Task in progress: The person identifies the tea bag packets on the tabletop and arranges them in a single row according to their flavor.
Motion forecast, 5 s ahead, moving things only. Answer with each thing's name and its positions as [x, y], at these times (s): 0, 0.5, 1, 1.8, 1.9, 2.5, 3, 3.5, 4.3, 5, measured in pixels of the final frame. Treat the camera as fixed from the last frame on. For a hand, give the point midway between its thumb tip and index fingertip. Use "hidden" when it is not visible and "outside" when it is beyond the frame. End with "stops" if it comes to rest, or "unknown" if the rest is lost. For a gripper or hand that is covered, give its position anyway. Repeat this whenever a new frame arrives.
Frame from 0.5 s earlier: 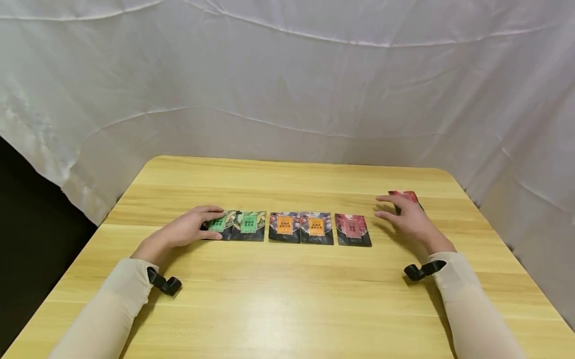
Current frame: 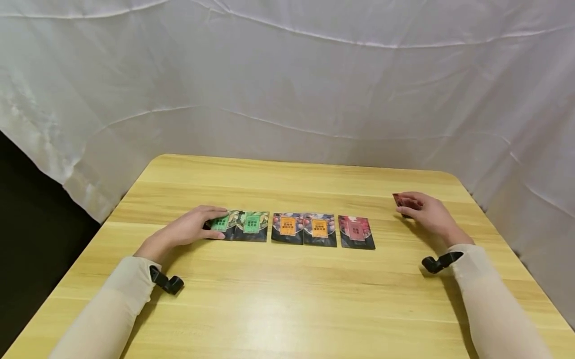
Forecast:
red and black tea bag packet: [411, 205] [412, 206] [411, 205] [411, 207] [410, 207] [408, 212] [403, 217] [398, 222] [391, 234] [388, 235]
right hand: [399, 202] [408, 200] [407, 201] [405, 201] [404, 202] [403, 206] [399, 211] [393, 218] [385, 229] [382, 232]

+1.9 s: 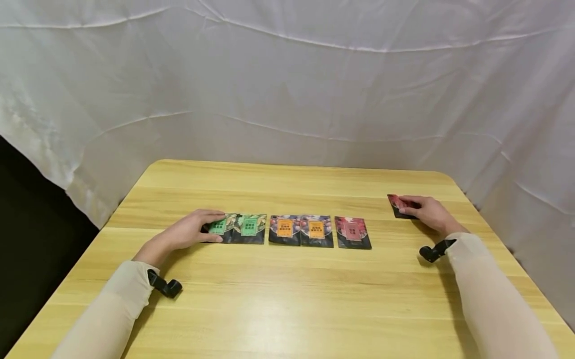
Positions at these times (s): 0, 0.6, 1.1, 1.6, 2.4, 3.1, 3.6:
red and black tea bag packet: [405, 206] [403, 210] [398, 215] [393, 221] [386, 232] stops
right hand: [400, 202] [399, 206] [395, 211] [389, 218] [382, 228] stops

